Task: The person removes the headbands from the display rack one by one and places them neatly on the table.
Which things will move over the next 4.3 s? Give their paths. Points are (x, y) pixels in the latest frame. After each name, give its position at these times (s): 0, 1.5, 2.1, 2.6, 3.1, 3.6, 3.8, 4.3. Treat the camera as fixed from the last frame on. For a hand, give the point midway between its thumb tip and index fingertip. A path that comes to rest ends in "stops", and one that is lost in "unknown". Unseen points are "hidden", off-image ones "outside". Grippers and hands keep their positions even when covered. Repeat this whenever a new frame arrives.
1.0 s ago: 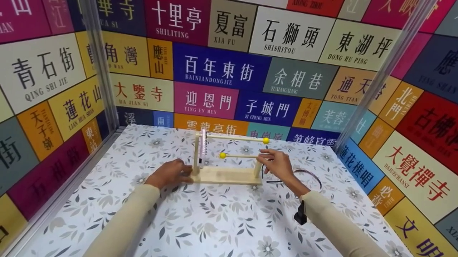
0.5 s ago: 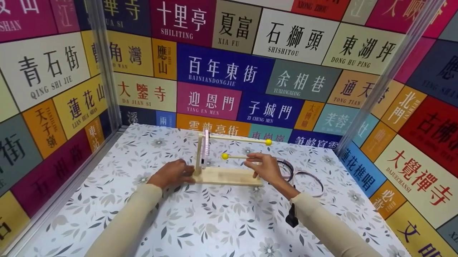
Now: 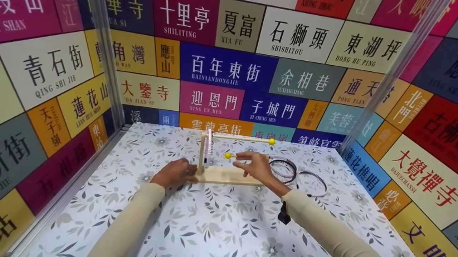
light pink headband: (209, 144) (210, 145) (211, 144) (215, 140) (226, 135) (236, 132) (243, 131) (256, 131)
right hand: (239, 156) (209, 160) (213, 158) (223, 151) (233, 148) (245, 145) (252, 144) (265, 144)

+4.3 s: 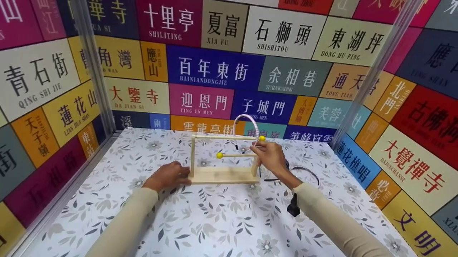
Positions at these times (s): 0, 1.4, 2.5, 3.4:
light pink headband: (246, 130) (266, 133) (293, 154) (305, 173)
right hand: (255, 142) (276, 142) (304, 162) (318, 178)

